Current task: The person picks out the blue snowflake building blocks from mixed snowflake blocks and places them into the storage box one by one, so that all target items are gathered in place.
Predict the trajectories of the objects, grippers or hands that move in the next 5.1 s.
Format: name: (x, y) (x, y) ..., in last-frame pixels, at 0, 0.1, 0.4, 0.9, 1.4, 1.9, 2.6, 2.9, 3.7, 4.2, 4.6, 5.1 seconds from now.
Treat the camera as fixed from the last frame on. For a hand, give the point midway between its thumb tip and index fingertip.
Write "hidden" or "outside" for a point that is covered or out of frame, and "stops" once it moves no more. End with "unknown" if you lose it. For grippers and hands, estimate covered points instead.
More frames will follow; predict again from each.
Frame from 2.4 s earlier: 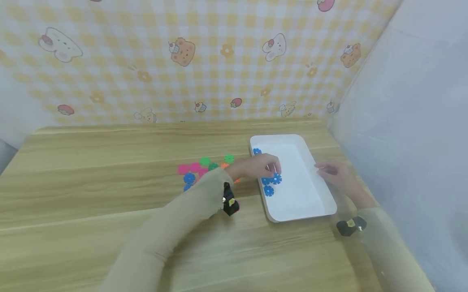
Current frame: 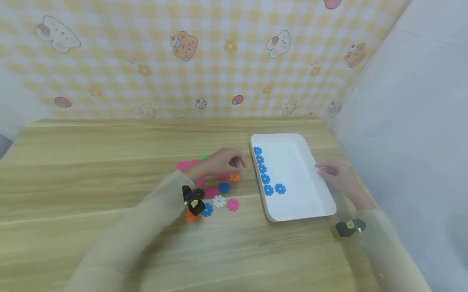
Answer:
blue snowflake block: (224, 188) (224, 188) (224, 188) (224, 188) (224, 188) (229, 188) (269, 171) (283, 169) (279, 175) (278, 177) stops
left hand: (241, 169) (233, 172) (223, 184) (221, 188) (221, 188) (228, 185) (266, 168) (281, 165) (279, 171) stops

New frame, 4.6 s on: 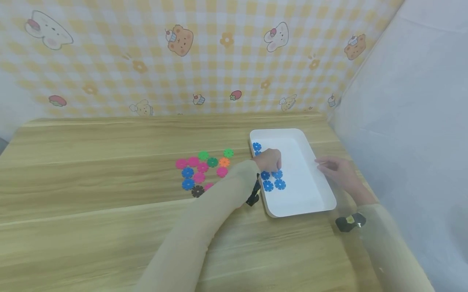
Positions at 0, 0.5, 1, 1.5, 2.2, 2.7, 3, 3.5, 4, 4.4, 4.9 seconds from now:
blue snowflake block: (188, 173) (188, 173) (188, 173) (188, 173) (187, 173) (188, 173) (187, 173) (186, 173) (186, 174) (192, 169) (246, 157)
left hand: (277, 169) (277, 167) (269, 158) (234, 162) (183, 174) (183, 174) (182, 173) (182, 173) (182, 174) (188, 165) (245, 154)

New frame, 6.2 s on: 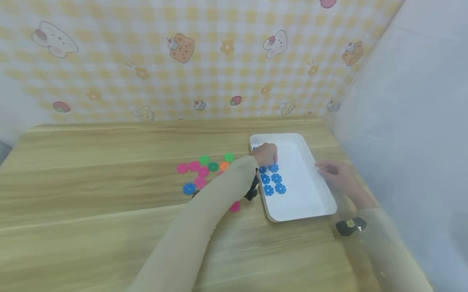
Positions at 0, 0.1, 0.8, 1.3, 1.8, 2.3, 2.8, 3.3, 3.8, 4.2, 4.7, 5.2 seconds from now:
blue snowflake block: (189, 189) (189, 189) (189, 189) (189, 189) (189, 189) (189, 189) (188, 188) (188, 188) (199, 182) (230, 169) (270, 156) (272, 154)
left hand: (273, 162) (272, 161) (260, 159) (225, 166) (195, 179) (185, 189) (184, 190) (183, 187) (195, 178) (228, 166) (266, 153) (270, 150)

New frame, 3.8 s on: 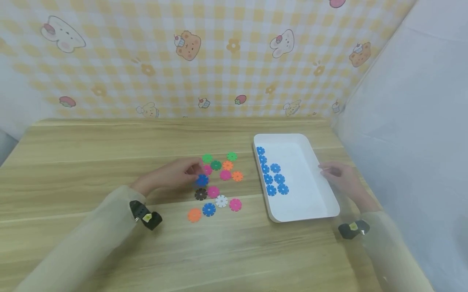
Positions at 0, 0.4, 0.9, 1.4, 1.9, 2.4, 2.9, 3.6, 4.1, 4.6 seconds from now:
blue snowflake block: (202, 180) (233, 168) (274, 156) (276, 154) (272, 157) stops
left hand: (198, 176) (231, 165) (270, 153) (274, 150) (271, 151) (273, 151) (264, 142) (221, 167) (207, 199) (205, 209)

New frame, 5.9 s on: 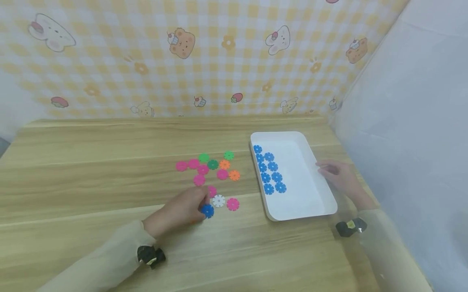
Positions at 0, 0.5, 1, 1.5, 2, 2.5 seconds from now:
blue snowflake block: (207, 211) (213, 211) (240, 183) (266, 150) (273, 141) (267, 146)
left hand: (202, 213) (210, 209) (238, 179) (262, 146) (270, 137) (267, 141)

